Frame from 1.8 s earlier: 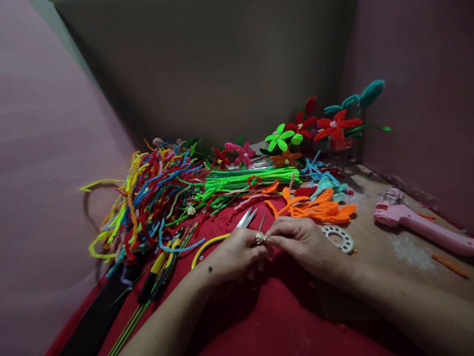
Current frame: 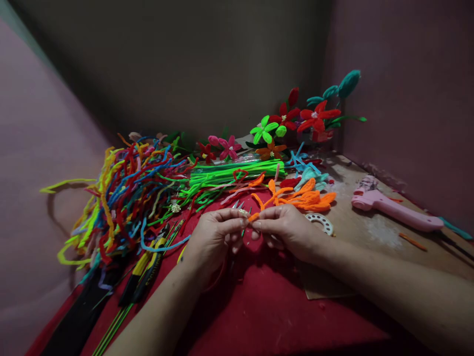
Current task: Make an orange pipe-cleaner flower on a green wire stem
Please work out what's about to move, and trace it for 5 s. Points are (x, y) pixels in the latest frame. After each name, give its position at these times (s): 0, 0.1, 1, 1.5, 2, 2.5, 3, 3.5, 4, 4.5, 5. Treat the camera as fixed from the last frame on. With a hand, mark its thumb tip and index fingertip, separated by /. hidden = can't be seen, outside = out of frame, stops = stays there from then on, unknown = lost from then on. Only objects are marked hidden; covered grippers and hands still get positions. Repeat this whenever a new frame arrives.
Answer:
short orange pipe-cleaner piece: (253, 219) (253, 217) (256, 214) (257, 213) (257, 215) (256, 218) (255, 218) (252, 221) (248, 228) (248, 231) (250, 236)
cream flower stamen bundle: (244, 215) (244, 215) (246, 212) (256, 223) (258, 230) (258, 236) (259, 235) hidden hidden hidden hidden
left hand: (252, 223)/(251, 219) (251, 223)/(250, 219) (256, 219)/(254, 217) (250, 220)/(257, 218) (254, 225)/(258, 228) (250, 226)/(257, 228) (252, 226)/(254, 226) (253, 230)/(256, 213) (256, 230)/(253, 230) (250, 225)/(251, 222) (249, 234)/(253, 237)
right hand: (252, 226)/(254, 236) (252, 226)/(254, 233) (255, 221)/(254, 223) (259, 220)/(256, 225) (251, 220)/(256, 228) (252, 227)/(255, 233) (251, 227)/(255, 234) (253, 227)/(259, 240) (253, 232)/(257, 239) (252, 230)/(254, 238) (254, 237)/(256, 242)

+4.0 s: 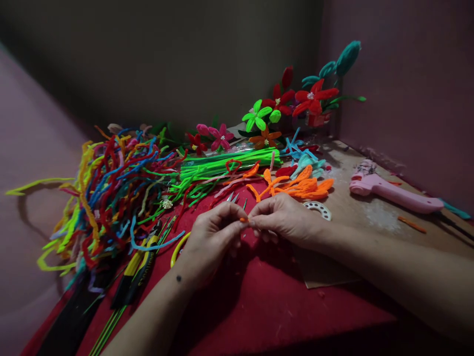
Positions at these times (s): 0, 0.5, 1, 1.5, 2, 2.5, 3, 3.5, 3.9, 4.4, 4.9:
short orange pipe-cleaner piece: (244, 221) (243, 224) (246, 229) (244, 225) (244, 226) (246, 229) (247, 221) (244, 230) (242, 237) (248, 229) (249, 226)
left hand: (251, 222)/(248, 223) (245, 218)/(246, 214) (244, 227)/(249, 230) (250, 225)/(242, 232) (242, 229)/(251, 224) (244, 230)/(247, 237) (247, 220)/(244, 218) (243, 237)/(244, 249) (244, 235)/(241, 244) (250, 228)/(248, 238) (248, 230)/(244, 238)
right hand: (248, 224)/(253, 232) (248, 223)/(250, 231) (250, 230)/(252, 235) (256, 226)/(253, 236) (251, 226)/(256, 231) (257, 233)/(257, 241) (254, 221)/(254, 231) (258, 237)/(260, 249) (255, 233)/(253, 240) (253, 225)/(248, 228) (254, 226)/(249, 233)

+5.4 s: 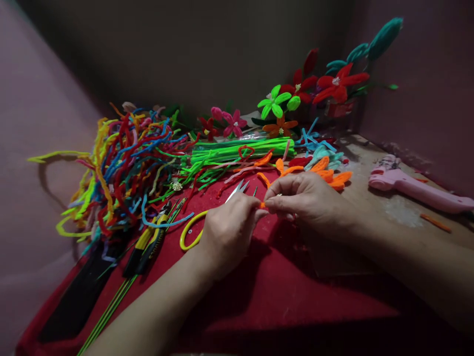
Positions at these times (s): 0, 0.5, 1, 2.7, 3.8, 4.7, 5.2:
short orange pipe-cleaner piece: (263, 206) (272, 192) (281, 177) (269, 196) hidden hidden hidden
cream flower stamen bundle: hidden hidden hidden hidden (271, 195) (268, 190) (250, 176)
tape roll with white perforated core: (337, 200) (337, 200) (337, 200) (337, 200) (337, 200) (327, 203) (323, 204)
left hand: (265, 214)/(261, 209) (263, 210)/(260, 223) (285, 210)/(286, 213) unknown
right hand: (268, 202)/(268, 206) (269, 209)/(268, 215) (282, 172)/(284, 176) (274, 195)/(273, 196) (263, 200)/(264, 201) (272, 182)/(266, 179) (330, 206)/(322, 206)

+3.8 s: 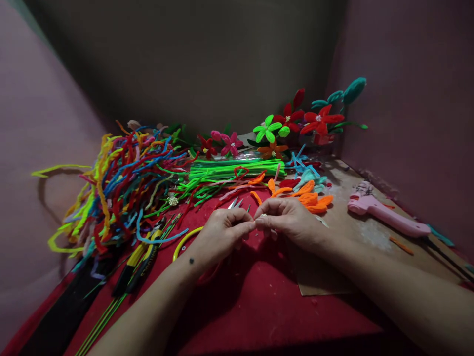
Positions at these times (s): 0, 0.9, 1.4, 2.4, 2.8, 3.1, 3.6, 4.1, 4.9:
cream flower stamen bundle: (262, 218) (259, 212) (245, 198) (254, 205) (249, 200) (255, 208) (249, 202) (244, 199) (242, 199)
tape roll with white perforated core: (323, 222) (314, 225) (309, 226) (295, 221) (260, 216) (263, 228) (270, 228) (266, 230) (258, 226)
left hand: (259, 223)/(255, 236) (259, 222)/(256, 226) (246, 206)/(245, 209) (255, 217)/(257, 218) (252, 215)/(254, 214) (255, 219)/(256, 223) (251, 213)/(254, 215) (247, 210)/(249, 212) (244, 211)/(246, 209)
right hand: (255, 222)/(256, 222) (263, 207)/(258, 203) (314, 228)/(308, 227) (308, 213)/(293, 199) (273, 203)/(261, 196) (264, 213)/(259, 214) (263, 231)/(257, 214) (264, 239)/(256, 214) (265, 236)/(259, 204)

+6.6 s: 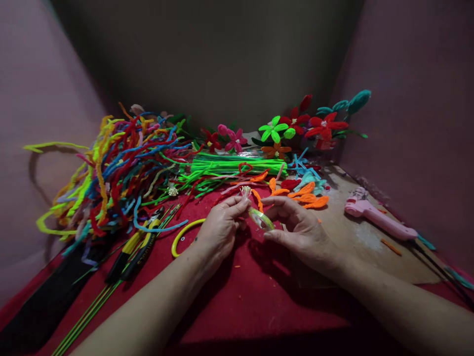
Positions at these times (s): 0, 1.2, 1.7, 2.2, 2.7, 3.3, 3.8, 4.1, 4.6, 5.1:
cream flower stamen bundle: (246, 192) (255, 198) (259, 197) (253, 192) (263, 199) (273, 204) (271, 204) (272, 204) (278, 197) (277, 196)
tape roll with white perforated core: (261, 221) (264, 225) (278, 236) (285, 233) (287, 231) (287, 231) (287, 233) (287, 234) (291, 226) (288, 227)
left hand: (253, 202)/(252, 205) (259, 209)/(252, 208) (262, 209)/(254, 208) (255, 205)/(256, 205) (263, 210)/(265, 213) (267, 215)/(271, 214) (269, 218)/(271, 215) (269, 218)/(271, 211) (270, 218)/(269, 210) (274, 224)/(270, 225)
right hand: (265, 235)/(263, 205) (266, 237)/(259, 211) (261, 224)/(262, 232) (270, 215)/(274, 227) (272, 213)/(274, 226) (268, 212)/(270, 228) (268, 212)/(268, 222) (269, 213)/(270, 224) (275, 206)/(274, 212) (272, 205)/(270, 210)

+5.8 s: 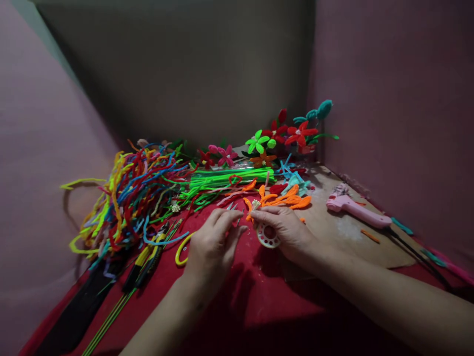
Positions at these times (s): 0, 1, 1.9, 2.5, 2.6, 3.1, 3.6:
left hand: (242, 227)/(244, 218) (246, 223)/(252, 222) (250, 221)/(247, 213) (249, 217)/(252, 218) (251, 216)/(252, 217) (252, 220)/(251, 223) (251, 224)/(251, 221)
right hand: (253, 214)/(255, 221) (251, 214)/(262, 231) (253, 215)/(251, 216) (254, 213)/(261, 230) (253, 214)/(256, 226) (252, 220)/(251, 216) (253, 220)/(253, 216)

